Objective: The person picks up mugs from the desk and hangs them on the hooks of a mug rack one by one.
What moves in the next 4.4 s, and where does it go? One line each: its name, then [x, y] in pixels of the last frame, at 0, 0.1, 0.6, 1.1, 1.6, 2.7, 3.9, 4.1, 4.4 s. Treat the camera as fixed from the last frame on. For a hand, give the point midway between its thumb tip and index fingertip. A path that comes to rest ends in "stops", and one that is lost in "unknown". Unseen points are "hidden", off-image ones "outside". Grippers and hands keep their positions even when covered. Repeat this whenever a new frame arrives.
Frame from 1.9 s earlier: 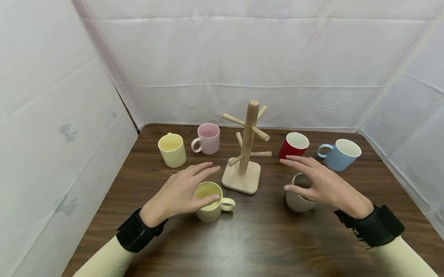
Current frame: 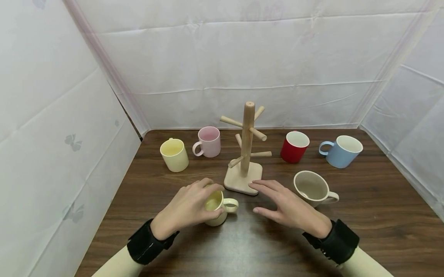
pale yellow mug: [216, 207] [216, 207] [223, 202] [230, 197] [233, 192] [234, 188] [231, 187] stops
left hand: [217, 200] [217, 199] [220, 194] [218, 187] [216, 182] [215, 180] [214, 178] stops
right hand: [248, 199] [247, 198] [248, 197] [246, 196] [243, 195] [243, 192] [241, 188] stops

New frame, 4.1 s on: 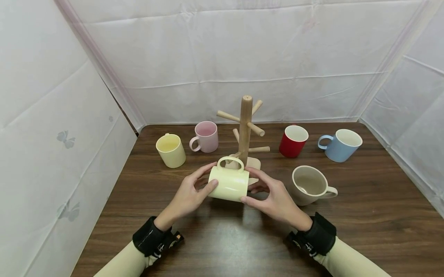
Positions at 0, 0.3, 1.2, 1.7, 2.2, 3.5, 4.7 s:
pale yellow mug: [229, 184] [229, 183] [231, 181] [232, 178] [233, 176] [234, 175] [230, 174]
left hand: [211, 173] [212, 172] [214, 168] [216, 166] [217, 165] [218, 166] [215, 164]
right hand: [238, 185] [239, 184] [240, 181] [240, 179] [241, 177] [242, 176] [259, 166]

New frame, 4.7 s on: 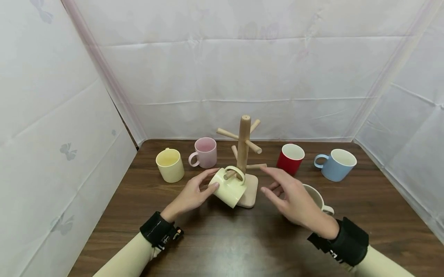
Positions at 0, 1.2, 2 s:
left hand: [213, 177] [223, 178] [219, 171]
right hand: [256, 180] [256, 167] [255, 173]

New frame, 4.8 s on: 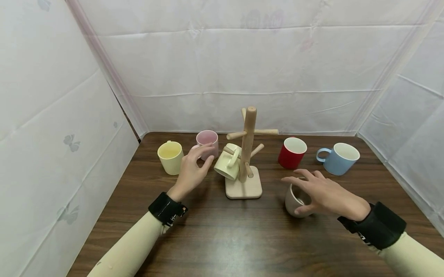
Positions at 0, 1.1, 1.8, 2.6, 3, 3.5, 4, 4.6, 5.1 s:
large beige mug: [300, 200] [299, 200] [285, 199] [268, 201] [264, 203] [260, 203] stops
left hand: [207, 153] [203, 159] [213, 172] [235, 194] [238, 201] [240, 203] [240, 203] [238, 202] [237, 200]
right hand: [284, 197] [287, 197] [281, 190] [271, 189] [267, 190] [264, 190] [262, 189] [261, 189] [265, 190]

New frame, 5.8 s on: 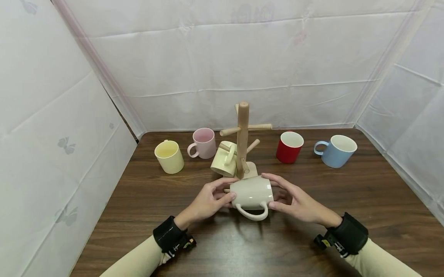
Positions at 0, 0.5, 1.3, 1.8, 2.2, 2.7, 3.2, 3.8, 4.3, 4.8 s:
large beige mug: [251, 193] [251, 190] [251, 187] [253, 184] [253, 184] [254, 183] [253, 183] [253, 180] stops
right hand: [262, 190] [262, 185] [262, 182] [259, 175] [259, 174] [259, 173] [258, 171] [257, 168] stops

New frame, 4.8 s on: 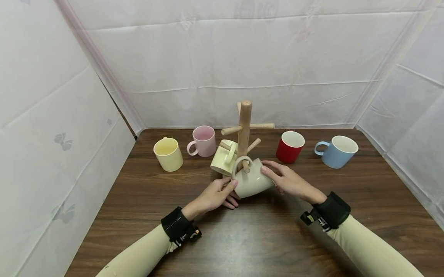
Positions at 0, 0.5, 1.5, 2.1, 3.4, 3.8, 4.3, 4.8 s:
pale yellow mug: [224, 158] [224, 158] [224, 158] [224, 158] [224, 158] [224, 158] [235, 152] [238, 150]
large beige mug: [253, 179] [253, 179] [250, 181] [250, 181] [250, 181] [250, 181] [246, 182] [240, 181]
left hand: [233, 182] [232, 183] [227, 184] [219, 169] [236, 157] [236, 157] [235, 157] [224, 154]
right hand: [257, 167] [258, 168] [260, 171] [259, 160] [251, 142] [251, 143] [257, 146] [261, 152]

